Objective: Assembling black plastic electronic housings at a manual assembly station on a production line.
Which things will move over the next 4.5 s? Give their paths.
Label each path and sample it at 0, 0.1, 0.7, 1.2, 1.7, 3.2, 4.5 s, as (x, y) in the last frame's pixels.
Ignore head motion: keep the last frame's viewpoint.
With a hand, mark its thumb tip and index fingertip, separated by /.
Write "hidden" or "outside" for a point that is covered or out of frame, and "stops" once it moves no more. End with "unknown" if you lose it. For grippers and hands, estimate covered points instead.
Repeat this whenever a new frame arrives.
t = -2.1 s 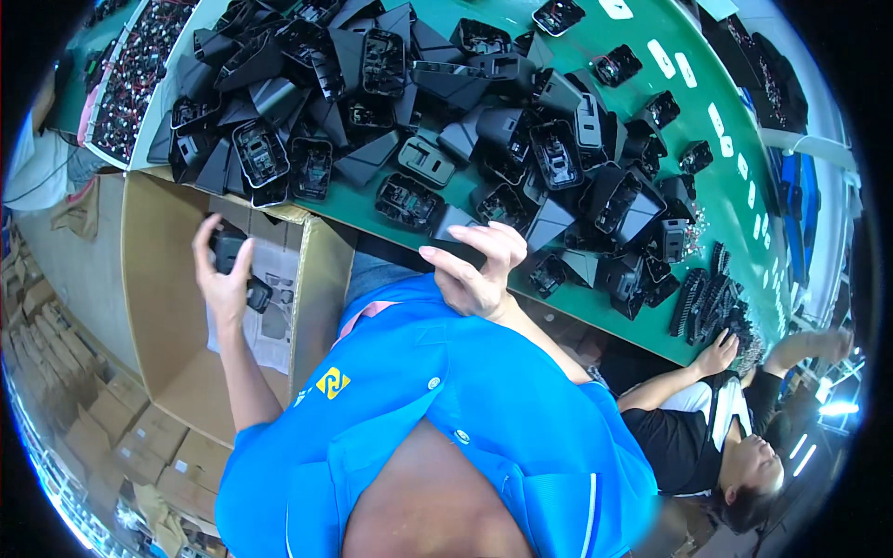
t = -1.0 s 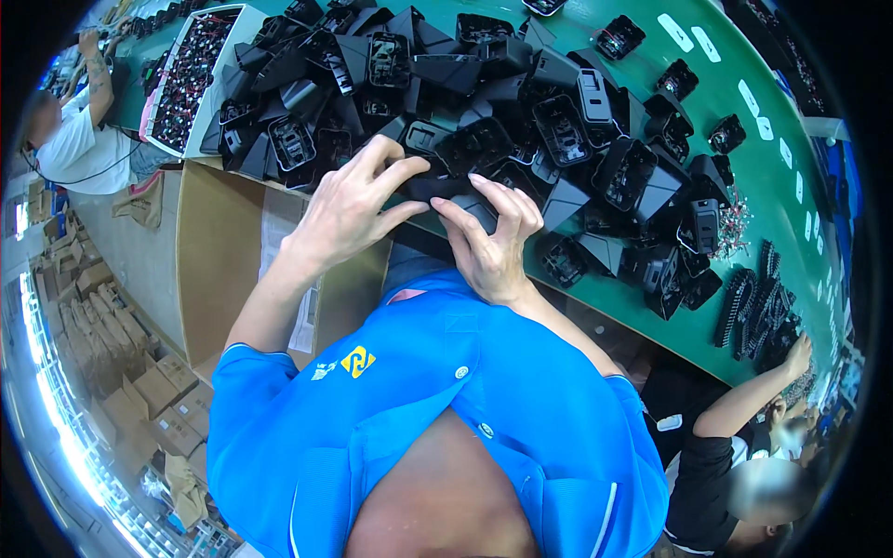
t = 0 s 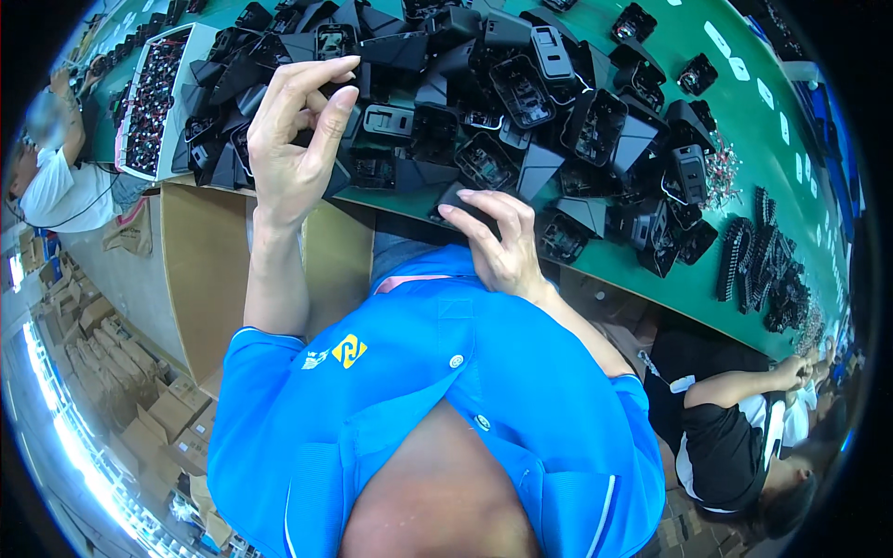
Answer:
black plastic housing: (452, 208) (459, 213) (468, 206) (475, 205) stops
black plastic housing: (332, 156) (337, 158) (365, 152) (434, 122) (540, 159) hidden hidden
black plastic housing: hidden hidden hidden hidden hidden (325, 191) (202, 242)
left hand: (357, 97)/(356, 62) (361, 98)/(362, 64) (351, 68)/(357, 45) (411, 27)/(429, 5) (553, 90)/(570, 82) (345, 202)/(318, 187) (217, 233)/(186, 241)
right hand: (458, 223)/(445, 204) (468, 215)/(451, 197) (469, 209)/(451, 197) (452, 221)/(442, 208) (535, 281)/(539, 273) (302, 253)/(275, 259) (315, 252)/(293, 254)

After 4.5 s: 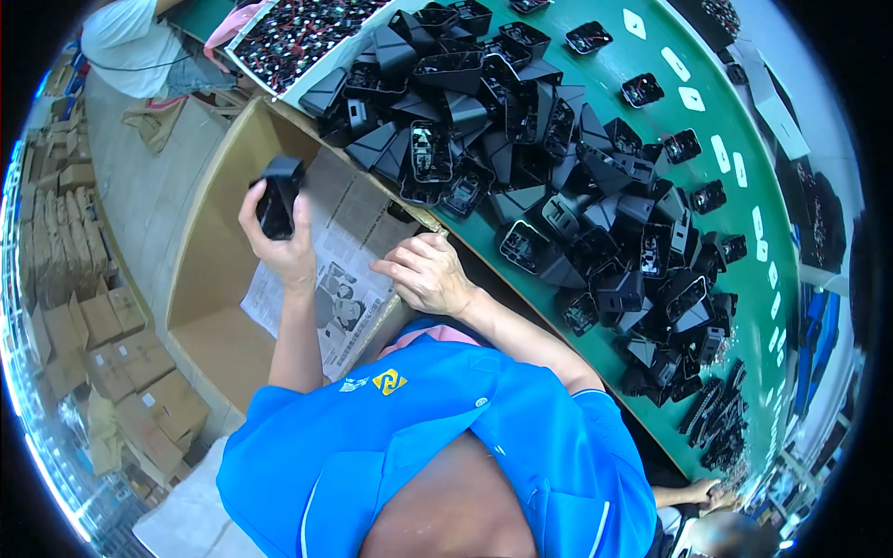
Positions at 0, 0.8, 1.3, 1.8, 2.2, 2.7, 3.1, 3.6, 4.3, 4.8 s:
black plastic housing: (279, 198) (380, 136) (374, 125) (397, 104) stops
black plastic housing: hidden hidden hidden hidden hidden (428, 229) (411, 242) (385, 290) (284, 240) (563, 189)
black plastic housing: (376, 275) (376, 275) (376, 275) (376, 275) (376, 275) (376, 275) (370, 270) (375, 268) (391, 263) (758, 397)
left hand: (305, 200)/(265, 187) (393, 158)/(398, 116) (388, 144)/(394, 104) (357, 62)/(346, 35) (281, 168)/(257, 161) (423, 242)/(414, 206) (407, 255)/(409, 253) (399, 278)/(403, 284) (292, 243)/(316, 240) (555, 181)/(557, 187)

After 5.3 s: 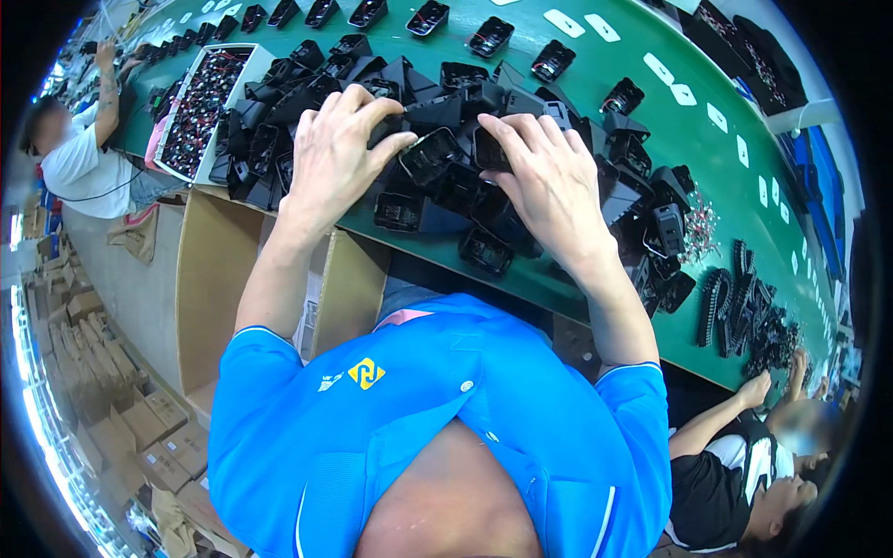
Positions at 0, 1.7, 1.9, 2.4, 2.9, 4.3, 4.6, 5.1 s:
newspaper sheet: (310, 300) (276, 294) (283, 271) hidden hidden (562, 486) (558, 476) (558, 467)
left hand: (393, 131)/(390, 106) (339, 211)/(322, 195) (363, 151)/(347, 131) (575, 166)/(580, 143) (610, 212)/(624, 184) (547, 500)/(567, 497) (556, 487)/(570, 480) (571, 444)/(576, 431)
right hand: (499, 168)/(492, 116) (678, 293)/(686, 274) (670, 356)/(680, 342) (650, 357)/(663, 351) (621, 333)/(629, 331) (509, 434)/(513, 430) (500, 438)/(499, 437) (485, 429)/(480, 428)

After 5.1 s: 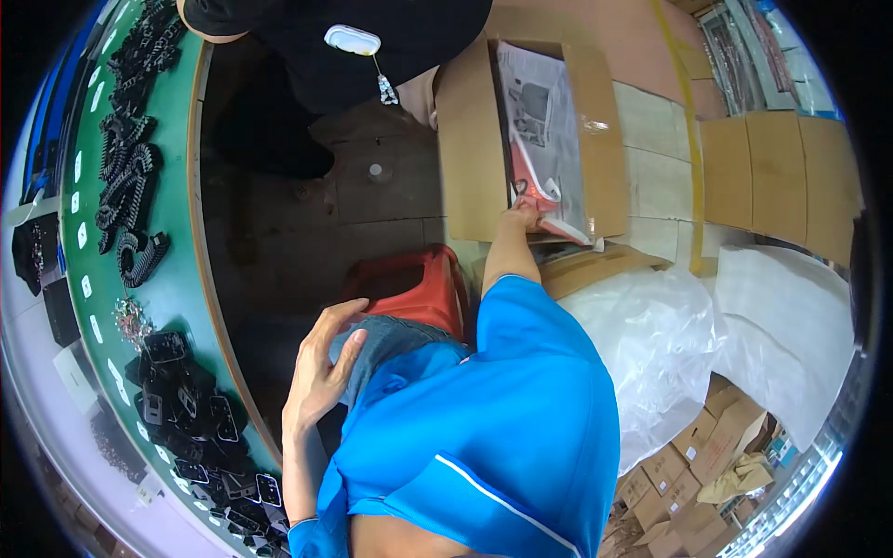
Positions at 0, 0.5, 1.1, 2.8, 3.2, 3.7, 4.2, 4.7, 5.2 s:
newspaper sheet: (541, 133) (535, 116) (379, 417) hidden hidden hidden hidden hidden hidden
handful of small wired components: hidden hidden hidden (315, 554) outside outside outside outside outside
left hand: (370, 336)/(367, 307) (366, 311)/(360, 287) (245, 468)/(216, 448) (319, 550)/(305, 550) outside outside outside (304, 554)/(303, 555) outside
right hand: (538, 224)/(541, 227) (524, 220)/(527, 219) (399, 121)/(394, 115) unknown

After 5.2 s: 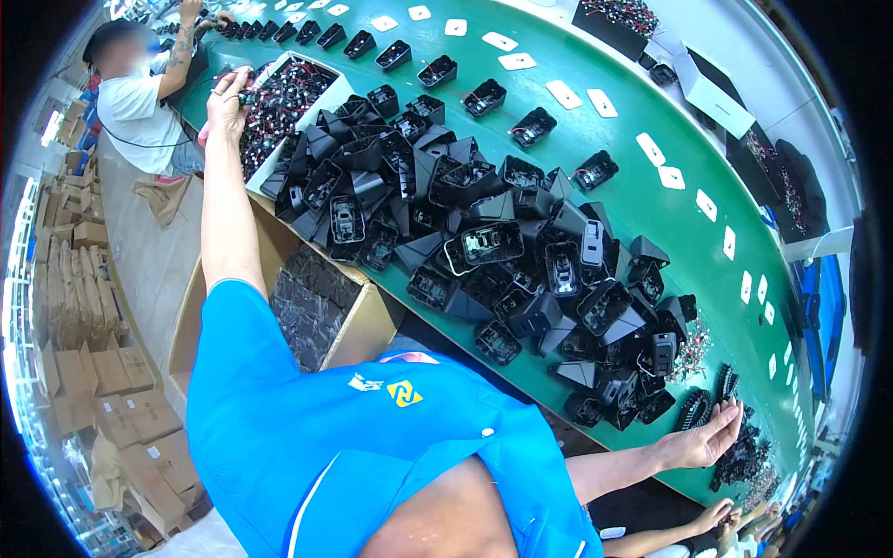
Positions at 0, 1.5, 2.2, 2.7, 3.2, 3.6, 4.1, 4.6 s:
handful of small wired components: (246, 96) (646, 157) (711, 232) (702, 215) (737, 260) (732, 272) (767, 370) (787, 343)
left hand: (266, 80)/(267, 73) (672, 154)/(665, 155) (736, 222)/(719, 223) (722, 203)/(720, 216) (745, 236)/(742, 249) (758, 268)/(748, 266) (651, 102)/(652, 105) (385, 21)/(394, 13)
right hand: (734, 413)/(738, 403) (697, 216)/(698, 216) (714, 229)/(716, 216) (759, 278)/(763, 283) (739, 256)/(732, 245) (739, 272)/(741, 262) (767, 343)/(773, 340) (787, 339)/(793, 338)

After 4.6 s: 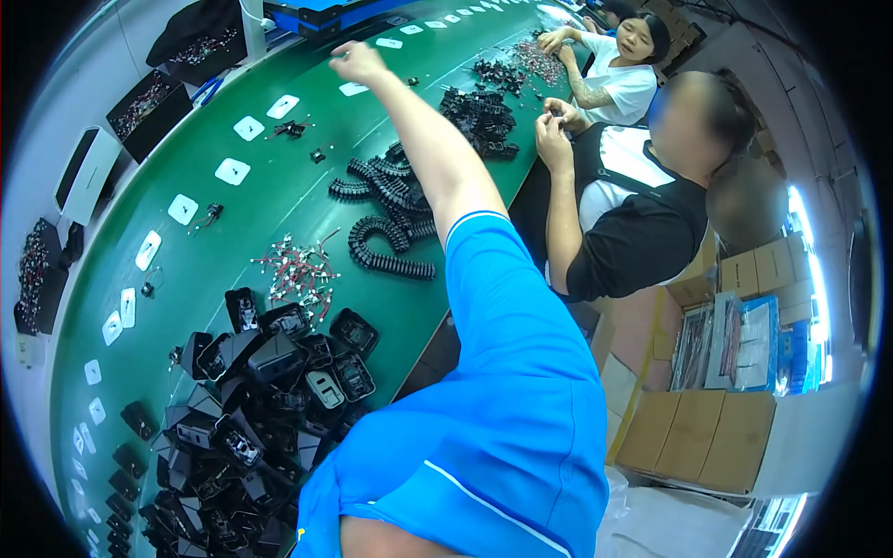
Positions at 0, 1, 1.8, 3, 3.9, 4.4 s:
black plastic housing: hidden hidden hidden (180, 445) (131, 495) (176, 476)
small wired component: hidden hidden (188, 250) (188, 250) (190, 253) (140, 479)
left hand: (107, 547)/(94, 526) outside (167, 554)/(151, 534) (162, 451)/(168, 427) (128, 508)/(112, 487) (170, 492)/(153, 456)
right hand: (338, 60)/(344, 48) (277, 90)/(282, 69) unknown

